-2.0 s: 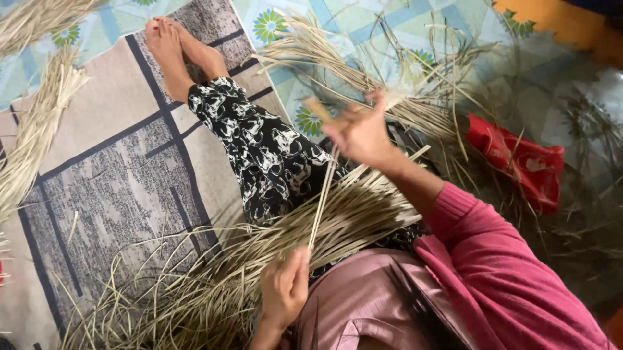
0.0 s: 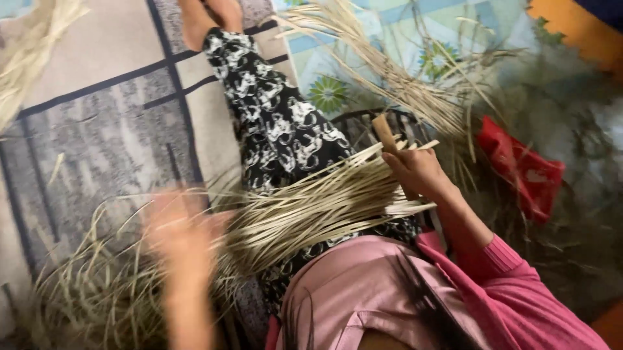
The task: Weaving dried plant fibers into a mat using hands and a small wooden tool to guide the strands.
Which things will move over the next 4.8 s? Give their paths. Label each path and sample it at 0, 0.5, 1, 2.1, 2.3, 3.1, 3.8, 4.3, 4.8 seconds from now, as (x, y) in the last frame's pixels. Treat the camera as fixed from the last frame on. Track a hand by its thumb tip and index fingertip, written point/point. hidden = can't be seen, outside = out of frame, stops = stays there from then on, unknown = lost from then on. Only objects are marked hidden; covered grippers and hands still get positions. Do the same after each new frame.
flat wooden tool: (388, 141) (461, 78) (363, 134) (367, 135) (401, 126) (599, 70) (401, 73) (299, 100) (283, 82)
single dried fiber strand: hidden hidden hidden hidden (363, 131) (395, 86) (371, 100) (395, 72) (351, 54)
left hand: (199, 222)/(174, 197) (356, 217)/(364, 189) (356, 214)/(363, 189) (354, 134)/(355, 129) (340, 133)/(345, 130) (256, 93)/(260, 90) (352, 102)/(354, 100) (323, 122)/(326, 124) (303, 132)/(313, 133)
right hand: (388, 162)/(402, 178) (440, 98)/(431, 106) (382, 127)/(379, 125) (387, 137)/(382, 130) (419, 136)/(417, 129) (573, 82)/(577, 74) (398, 96)/(392, 106) (307, 109)/(328, 109) (288, 97)/(301, 98)

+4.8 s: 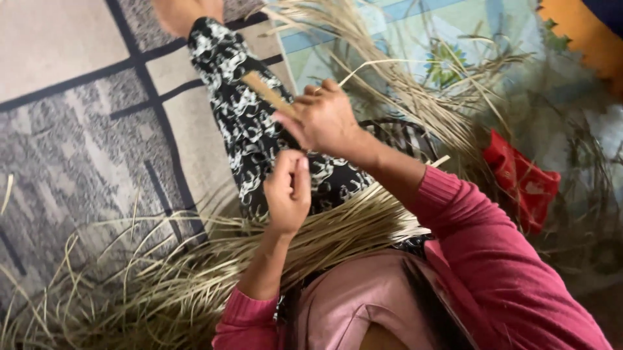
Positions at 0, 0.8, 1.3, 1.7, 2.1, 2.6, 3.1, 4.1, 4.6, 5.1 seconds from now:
flat wooden tool: (271, 96) (272, 138) (273, 139) outside (308, 210) (341, 203) (363, 74) (343, 123) (326, 133) (330, 114)
single dried fiber strand: (355, 71) (348, 103) (358, 102) (343, 135) (347, 135) (312, 271) (332, 274) (313, 156) (268, 125) (285, 124)
left hand: (300, 163)/(311, 164) (300, 172)/(308, 163) (296, 175)/(306, 177) (310, 214)/(317, 215) (290, 194)/(300, 178) (302, 193)/(314, 197) (319, 205)/(330, 208) (312, 167)/(319, 166) (303, 163)/(305, 164) (302, 165)/(306, 173)
right hand: (278, 116)/(292, 114) (279, 154)/(289, 154) (275, 154)/(298, 155) (360, 16)/outside (288, 192)/(292, 188) (305, 194)/(311, 194) (340, 84)/(346, 74) (324, 145)/(328, 177) (313, 149)/(320, 154) (318, 123)/(330, 131)

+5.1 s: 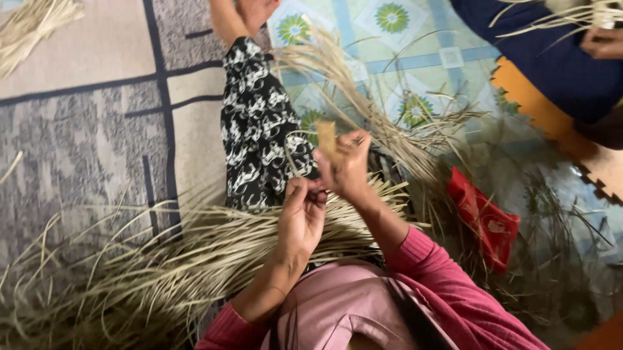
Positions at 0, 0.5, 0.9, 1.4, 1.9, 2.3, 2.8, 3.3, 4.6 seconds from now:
flat wooden tool: (327, 142) (419, 91) (324, 129) (326, 134) (364, 159) (353, 134) (324, 203) (304, 159) (291, 139)
single dried fiber strand: (291, 146) (250, 121) (298, 149) (352, 181) (315, 191) (315, 181) (308, 229) (306, 208) (311, 212)
left hand: (301, 179)/(304, 186) (274, 195)/(283, 197) (307, 203)/(311, 205) (337, 228)/(335, 232) (307, 202)/(305, 208) (292, 204)/(296, 201) (298, 208)/(305, 212) (291, 217)/(300, 219) (303, 247)/(308, 246)
right hand: (317, 147)/(326, 156) (423, 86)/(399, 102) (314, 152)/(303, 165) (313, 146)/(317, 147) (348, 162)/(324, 163) (336, 147)/(335, 163) (302, 211)/(302, 213) (295, 165)/(309, 181) (291, 147)/(290, 121)

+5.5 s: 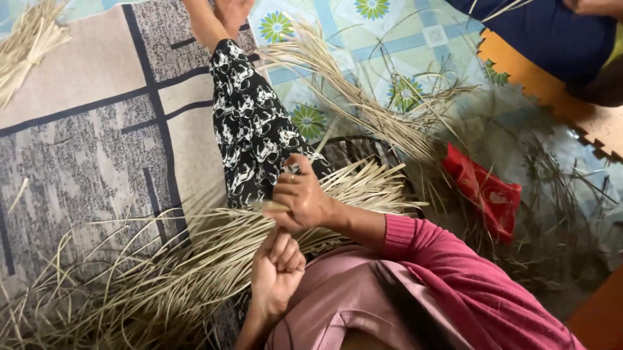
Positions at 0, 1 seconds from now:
flat wooden tool: (273, 207) (244, 190)
left hand: (274, 229)/(279, 224) (273, 233)/(261, 217)
right hand: (267, 205)/(268, 201) (251, 204)/(280, 212)

